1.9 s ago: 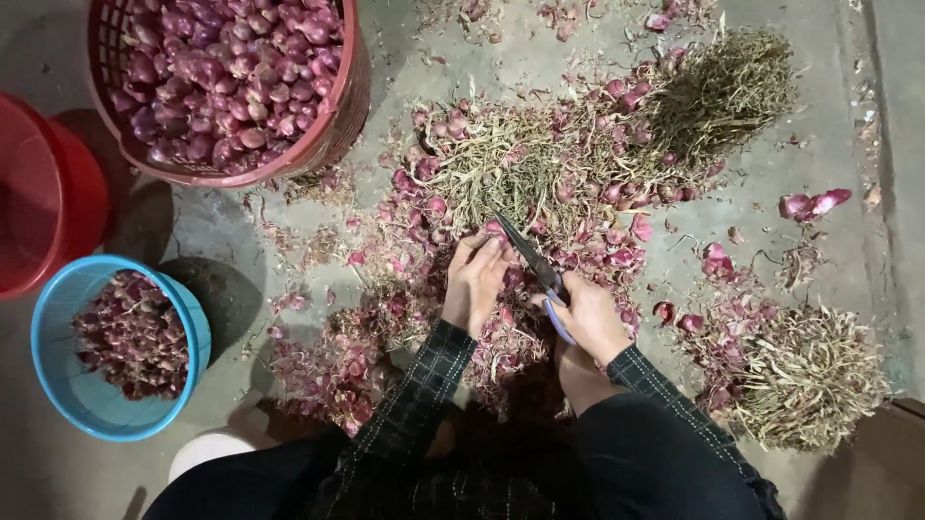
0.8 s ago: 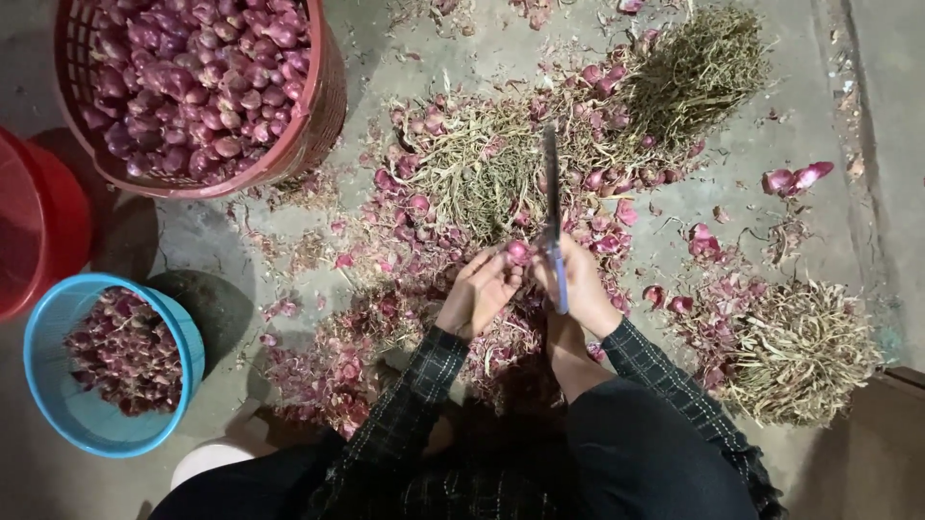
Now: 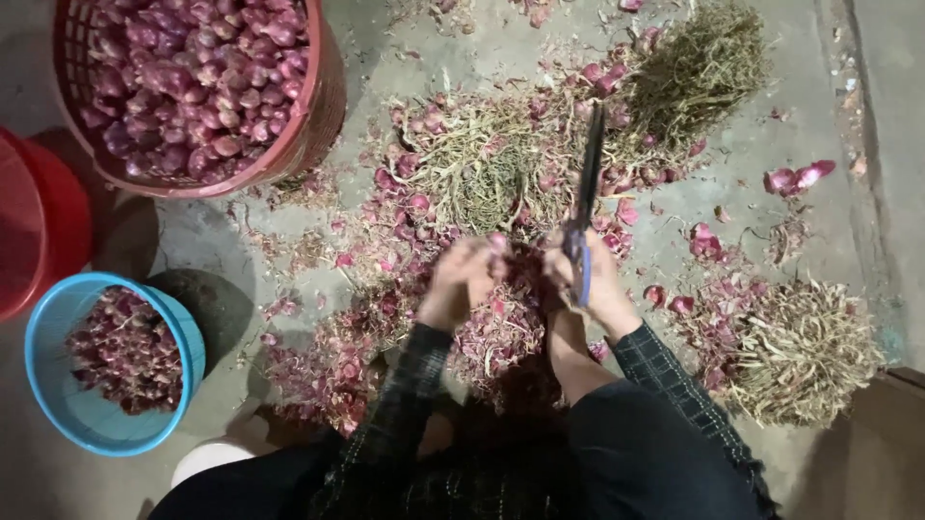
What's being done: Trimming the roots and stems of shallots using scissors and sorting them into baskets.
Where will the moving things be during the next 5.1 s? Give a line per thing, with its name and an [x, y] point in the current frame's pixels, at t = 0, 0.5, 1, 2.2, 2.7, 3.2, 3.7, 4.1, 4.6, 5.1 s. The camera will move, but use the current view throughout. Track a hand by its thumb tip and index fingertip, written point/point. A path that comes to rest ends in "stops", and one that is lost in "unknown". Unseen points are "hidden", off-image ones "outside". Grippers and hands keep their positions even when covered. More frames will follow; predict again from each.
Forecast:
scissors with purple handles: [581, 224] [537, 278] [528, 264] [523, 232] [537, 249] [531, 253] [539, 249] [543, 279] [537, 275] [547, 245]
round pink shallot: hidden [432, 207] [416, 237] [503, 252] [509, 264] [505, 261] [504, 265] [479, 232] [475, 246] hidden
left hand: [476, 243]/[480, 238] [441, 212]/[429, 198] [433, 250]/[421, 224] [496, 263]/[492, 237] [504, 249]/[513, 249] [506, 266]/[508, 244] [511, 263]/[501, 243] [465, 232]/[475, 221] [465, 238]/[467, 231] [451, 184]/[447, 167]
right hand: [548, 255]/[557, 246] [529, 288]/[540, 291] [521, 280]/[535, 291] [498, 268]/[524, 270] [506, 280]/[519, 268] [526, 280]/[532, 261] [526, 268]/[536, 250] [542, 302]/[555, 275] [531, 298]/[553, 291] [546, 261]/[557, 263]

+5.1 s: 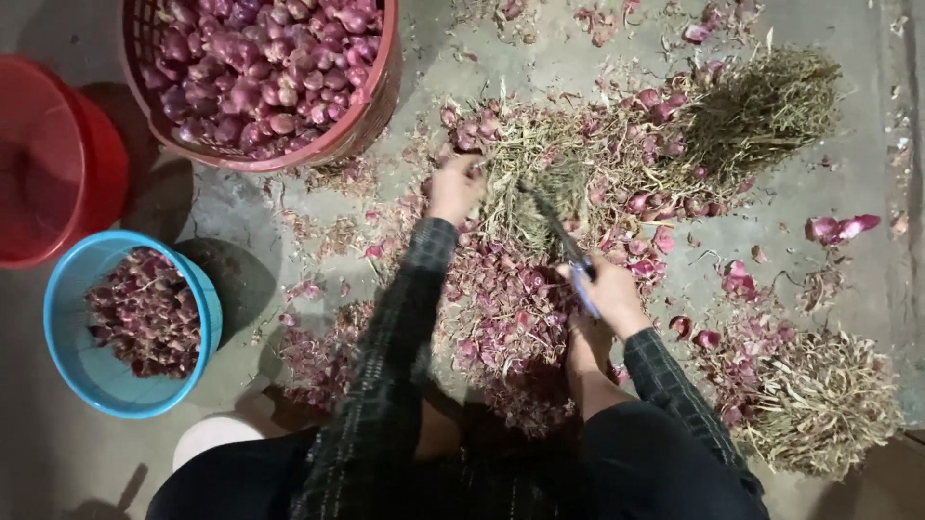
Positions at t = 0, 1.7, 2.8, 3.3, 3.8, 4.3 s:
scissors with purple handles: [572, 256] [557, 266] [536, 288] [531, 293] [526, 299] [537, 253]
double-bulb purple shallot: hidden hidden [464, 252] [468, 260] [439, 260] [487, 263]
left hand: [484, 184]/[483, 167] [234, 245]/[239, 236] [476, 267]/[467, 245] [481, 272]/[472, 248] [459, 259]/[437, 242] [487, 272]/[473, 245]
right hand: [570, 272]/[579, 275] [552, 296]/[568, 290] [530, 303]/[548, 311] [528, 318]/[548, 320] [525, 325]/[540, 313] [517, 299]/[529, 274]

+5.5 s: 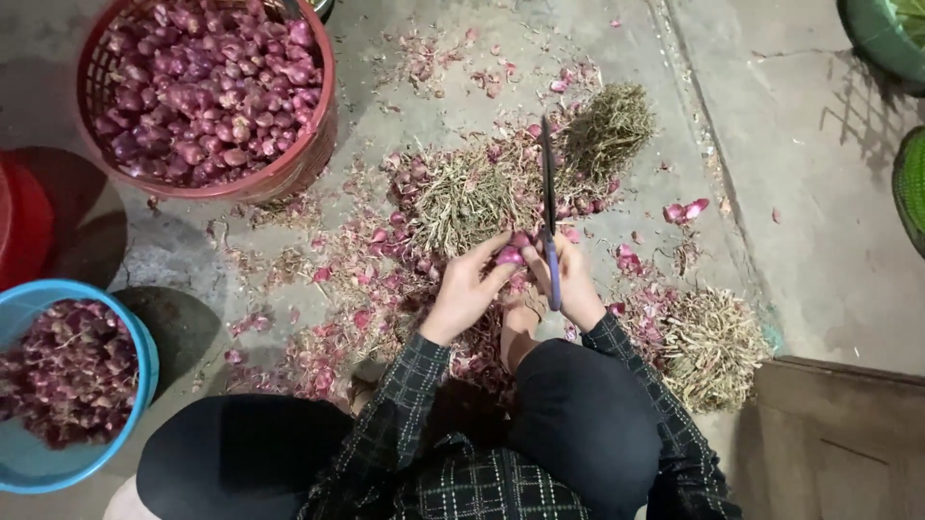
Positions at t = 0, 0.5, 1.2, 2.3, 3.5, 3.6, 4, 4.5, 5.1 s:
scissors with purple handles: [549, 228] [550, 242] [555, 249] [529, 294] [548, 238] [548, 234] [541, 224] [546, 247] [535, 269]
double-bulb purple shallot: [513, 250] [511, 255] [509, 262] [463, 241] [499, 259] [500, 258] [495, 255] [494, 261] [499, 271]
left hand: [512, 268]/[512, 235] [505, 269]/[503, 248] [501, 267]/[497, 236] [463, 247]/[455, 224] [489, 269]/[491, 237] [489, 271]/[492, 238] [494, 271]/[493, 234] [495, 268]/[494, 240] [488, 262]/[496, 257]
right hand: [524, 247]/[536, 258] [521, 265]/[527, 269] [520, 264]/[532, 249] [521, 312]/[541, 313] [509, 279]/[512, 253] [509, 278]/[511, 254] [513, 259]/[511, 257] [506, 280]/[511, 260] [495, 292]/[506, 269]

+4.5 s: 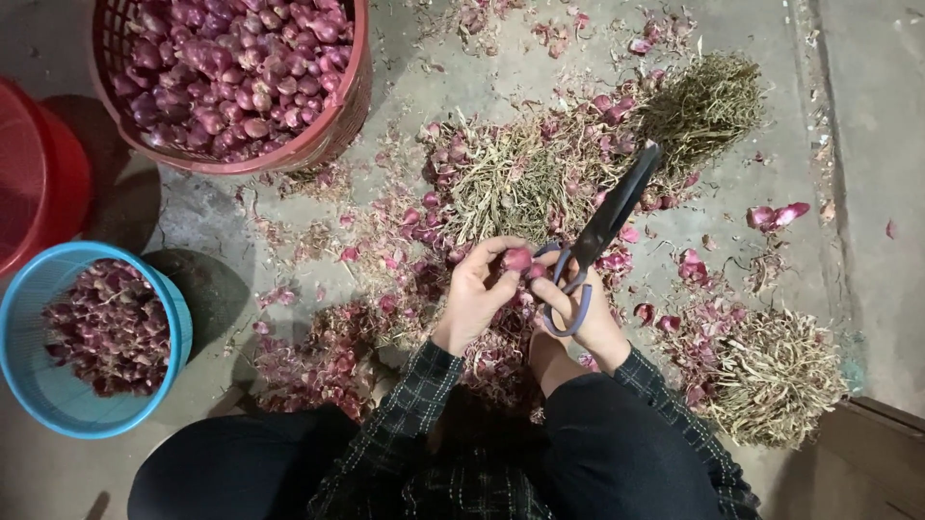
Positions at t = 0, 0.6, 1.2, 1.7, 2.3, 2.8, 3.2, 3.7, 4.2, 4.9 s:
scissors with purple handles: [585, 250] [569, 274] [580, 245] [540, 269] [550, 249] [519, 259] [518, 262] [533, 278] [508, 299] [521, 286]
double-bulb purple shallot: [523, 263] [528, 276] [524, 276] [508, 274] [484, 265] [490, 279] [400, 212] hidden hidden hidden
small purple shallot: hidden hidden hidden hidden hidden hidden hidden [452, 224] [446, 258] [436, 259]
left hand: [523, 274]/[525, 242] [515, 268]/[525, 263] [502, 282]/[514, 265] [520, 291]/[515, 264] [481, 276]/[486, 248] [490, 285]/[481, 268] [398, 230]/[391, 225] [456, 232]/[453, 221] [452, 268]/[449, 253] [429, 236]/[432, 229]
right hand: [534, 283]/[543, 258] [520, 296]/[536, 270] [544, 280]/[532, 270] [518, 287]/[538, 277] [523, 280]/[528, 267] [510, 287]/[511, 262] [517, 280]/[525, 269] [524, 293]/[535, 305] [506, 312]/[518, 327] [520, 310]/[532, 293]

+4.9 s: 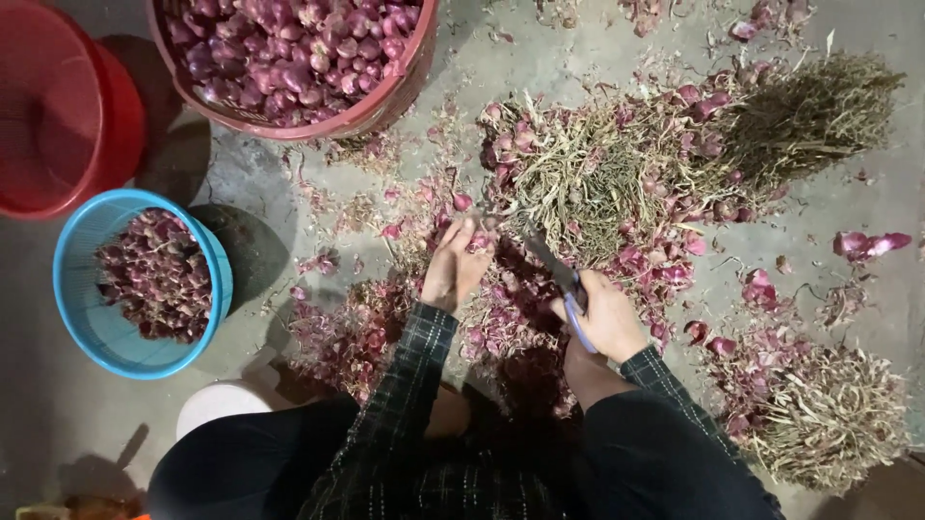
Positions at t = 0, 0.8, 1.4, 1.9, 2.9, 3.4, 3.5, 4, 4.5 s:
small purple shallot: [478, 240] [502, 239] [500, 243] [508, 233] [483, 228] hidden hidden hidden hidden
small shallot with thin stem: [461, 201] [461, 201] [461, 201] [461, 201] [461, 201] [467, 207] [467, 208] [484, 234] [491, 239]
left hand: [474, 215]/[478, 207] [509, 248]/[504, 223] [511, 246]/[511, 235] [503, 239]/[506, 217] [480, 231]/[487, 219] [469, 210]/[467, 203] [483, 214]/[473, 209] [503, 241]/[496, 219] [491, 238]/[489, 225]
right hand: [560, 303]/[574, 286] [558, 303]/[579, 275] [555, 308]/[582, 291] [557, 312]/[581, 288] [542, 286]/[550, 286] [548, 307]/[562, 303] [547, 308]/[561, 301] [547, 293]/[571, 267] [548, 300]/[573, 292]

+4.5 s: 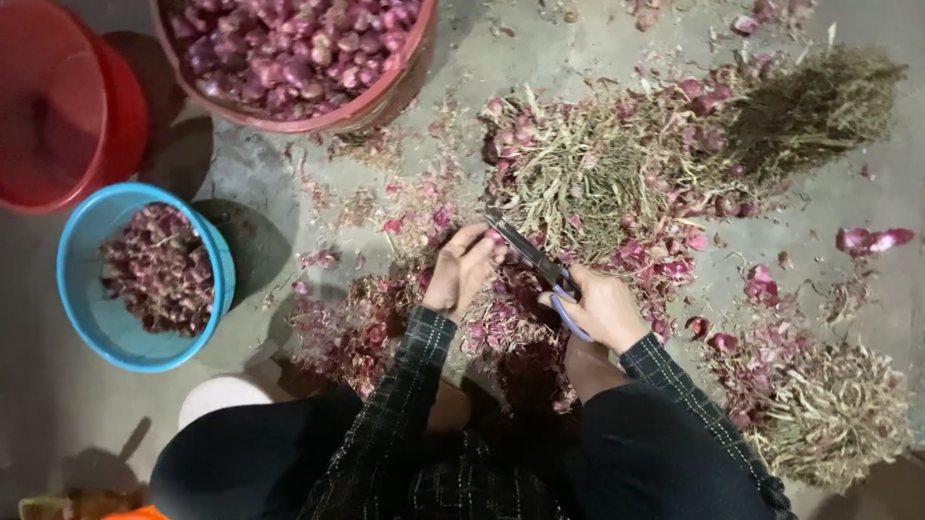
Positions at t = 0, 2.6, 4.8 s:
scissors with purple handles: [551, 273] [630, 266] [577, 254]
bunch of shallots with dry stalks: [572, 165] [629, 155] [604, 167]
left hand: [493, 236]/[491, 223] [547, 201]/[542, 181] [226, 217]/[229, 220]
right hand: [550, 298]/[575, 291] [576, 312]/[573, 309] [562, 278]/[570, 269]

